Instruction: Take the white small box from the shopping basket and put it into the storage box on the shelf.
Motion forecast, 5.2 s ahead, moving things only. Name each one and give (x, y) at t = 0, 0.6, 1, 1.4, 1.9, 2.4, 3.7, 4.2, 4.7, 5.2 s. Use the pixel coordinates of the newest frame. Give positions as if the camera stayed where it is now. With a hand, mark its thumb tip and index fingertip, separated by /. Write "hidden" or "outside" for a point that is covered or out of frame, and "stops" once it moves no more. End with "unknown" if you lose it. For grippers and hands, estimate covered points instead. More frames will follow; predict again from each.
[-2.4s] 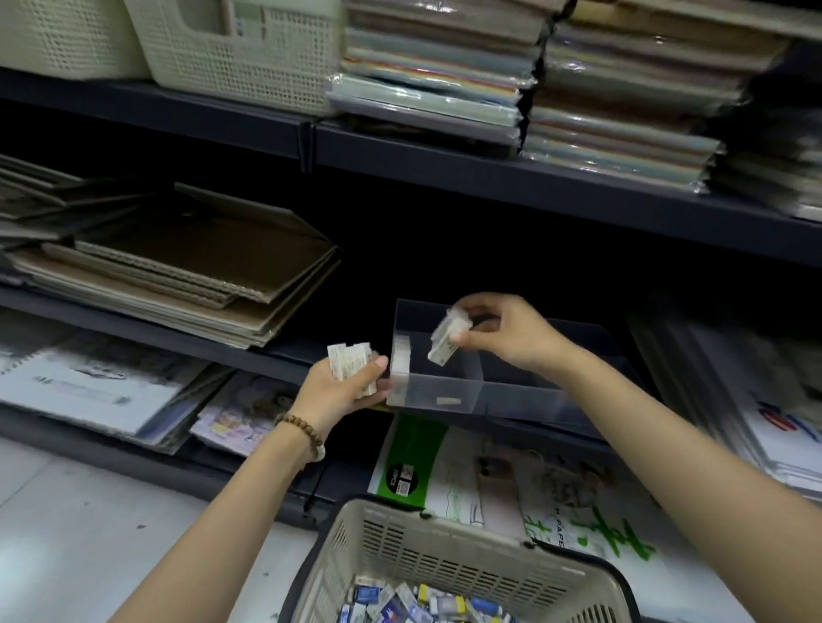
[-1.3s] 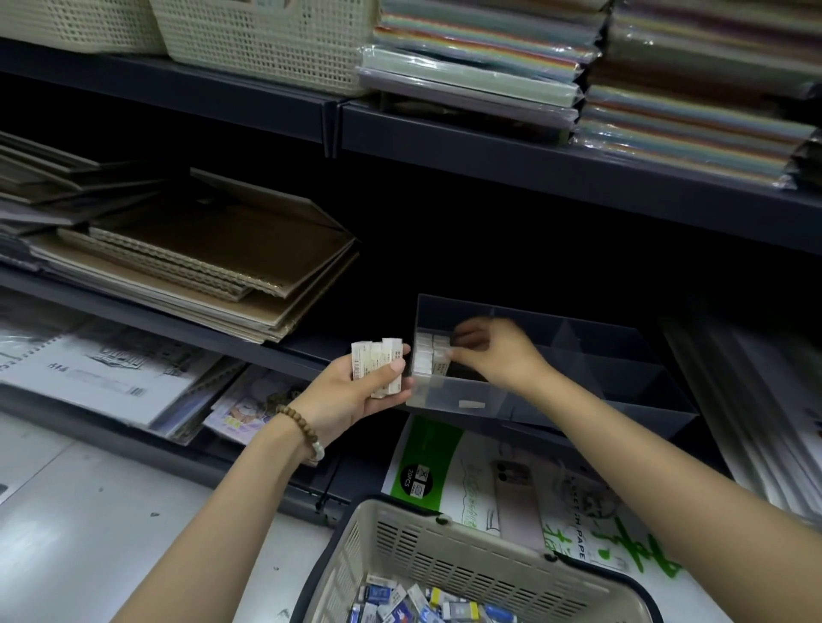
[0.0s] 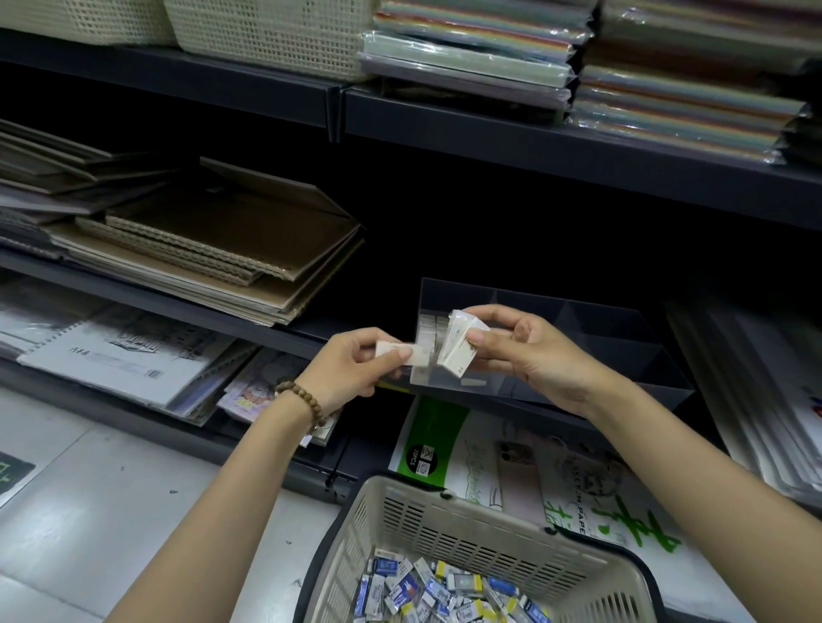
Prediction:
bunch of small white boxes: (459, 343) (444, 356) (449, 348) (470, 325) (446, 346) (441, 352) (404, 319) hidden hidden hidden
left hand: (407, 351)/(409, 354) (448, 371)/(459, 355) (442, 368)/(441, 343) (433, 364)/(410, 318) (441, 374)/(427, 326) (429, 354)/(425, 326) (410, 609)/(401, 603) outside/(442, 619) outside outside
right hand: (465, 334)/(449, 317) (448, 352)/(437, 340) (458, 345)/(444, 323) (477, 316)/(467, 299) (443, 344)/(442, 323) (435, 345)/(450, 336) outside outside outside outside

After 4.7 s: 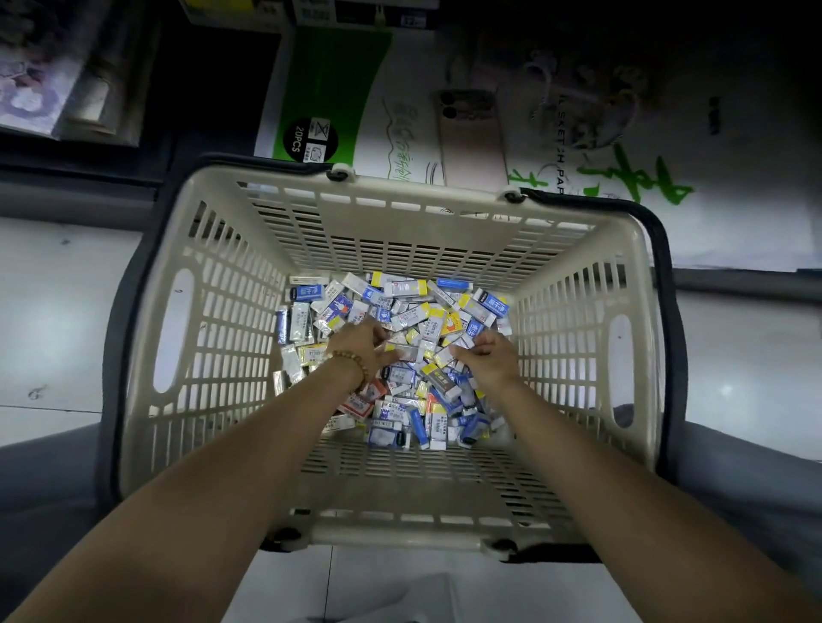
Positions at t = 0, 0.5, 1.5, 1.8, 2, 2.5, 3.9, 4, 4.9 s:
bunch of small white boxes: hidden (360, 328) (347, 340) (337, 345) (334, 347) (326, 352) (120, 268) (123, 269) (177, 323)
small box with yellow end: hidden hidden (362, 357) (349, 369) (346, 365) (352, 351) hidden hidden hidden
left hand: (402, 349)/(382, 333) (379, 335)/(360, 343) (375, 355)/(376, 343) (367, 360)/(370, 339) (362, 345)/(371, 356) (362, 343)/(329, 352) (103, 224)/(155, 241) (104, 224)/(156, 241) (186, 288)/(208, 300)
right hand: (449, 348)/(469, 346) (471, 339)/(484, 341) (444, 375)/(447, 359) (435, 399)/(446, 377) (440, 386)/(448, 379) (374, 325)/(369, 325) (271, 397)/(276, 364) (269, 392)/(279, 371) (349, 347)/(348, 340)

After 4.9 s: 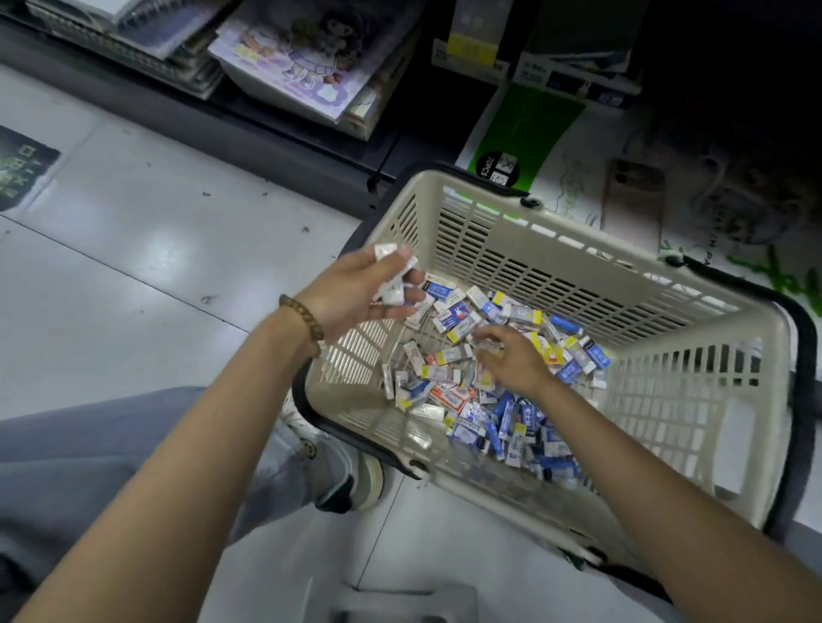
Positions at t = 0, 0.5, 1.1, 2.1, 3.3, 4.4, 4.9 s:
bunch of small white boxes: (390, 274) (361, 274) (374, 274) (333, 238) (420, 293) (341, 237) (348, 237)
left hand: (409, 250)/(416, 264) (377, 243)/(387, 259) (376, 240)/(399, 261) (345, 225)/(362, 232) (425, 258)/(457, 277) (337, 206)/(367, 220) (338, 197)/(375, 219)
right hand: (471, 344)/(468, 338) (416, 402)/(411, 379) (426, 344)/(422, 340) (370, 387)/(387, 391) (452, 268)/(433, 252) (401, 354)/(412, 341) (399, 360)/(406, 350)

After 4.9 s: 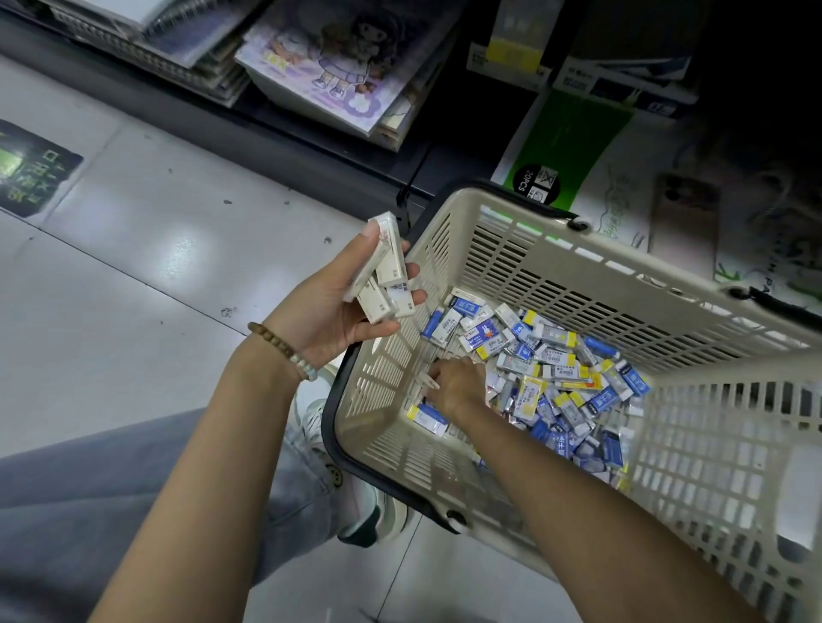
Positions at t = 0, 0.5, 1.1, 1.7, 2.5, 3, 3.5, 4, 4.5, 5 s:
bunch of small white boxes: (384, 270) (587, 261) hidden hidden hidden hidden hidden hidden hidden hidden
bunch of small white boxes: hidden hidden outside outside (792, 3) hidden outside outside outside outside
left hand: (376, 228)/(414, 250) (559, 198)/(573, 244) outside outside outside unknown
right hand: (423, 381)/(430, 370) (673, 256)/(632, 245) outside unknown

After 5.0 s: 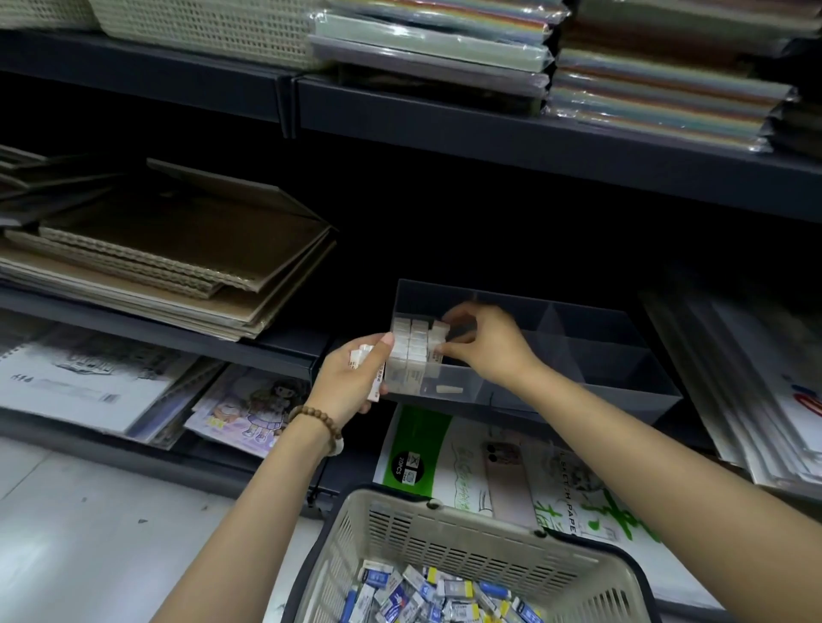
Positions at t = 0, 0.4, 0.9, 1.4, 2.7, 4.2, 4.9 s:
bunch of small white boxes: (367, 369) (341, 344) (394, 365) (383, 386) (412, 361) (453, 378) (482, 328)
left hand: (391, 331)/(391, 332) (354, 326)/(365, 325) (411, 345)/(416, 338) (386, 347)/(407, 364) (414, 357)/(411, 350) (458, 384)/(455, 355) (438, 339)/(414, 306)
right hand: (433, 346)/(440, 317) (442, 348)/(443, 328) (440, 318)/(427, 317) (460, 341)/(446, 330) (483, 353)/(480, 332) (464, 360)/(455, 340) (493, 315)/(481, 295)

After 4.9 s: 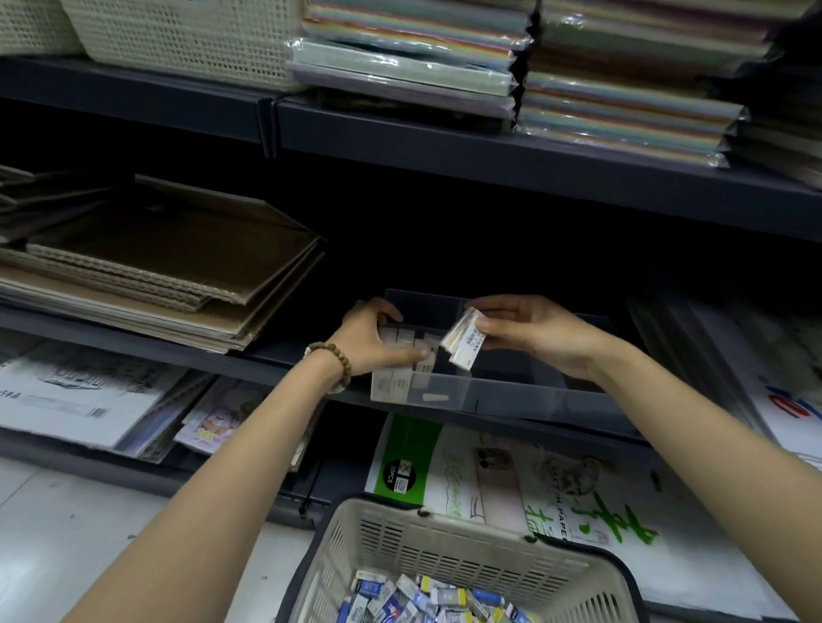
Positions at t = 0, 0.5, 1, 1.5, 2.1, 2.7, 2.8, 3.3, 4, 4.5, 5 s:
bunch of small white boxes: (465, 338) (434, 344) (431, 347) (423, 365) (426, 370) (425, 371) (425, 372) (428, 396) hidden hidden hidden
left hand: (424, 349)/(400, 316) (410, 327)/(396, 314) (420, 379)/(409, 329) (418, 381)/(370, 314) (403, 354)/(398, 327) (405, 355)/(392, 326) (405, 356)/(389, 327) (389, 481)/(381, 443) outside outside outside
right hand: (476, 325)/(465, 306) (441, 331)/(435, 310) (430, 345)/(426, 308) (429, 348)/(434, 329) (421, 350)/(423, 362) (421, 355)/(431, 358) (422, 361)/(435, 356) (492, 448)/(484, 415) outside outside outside

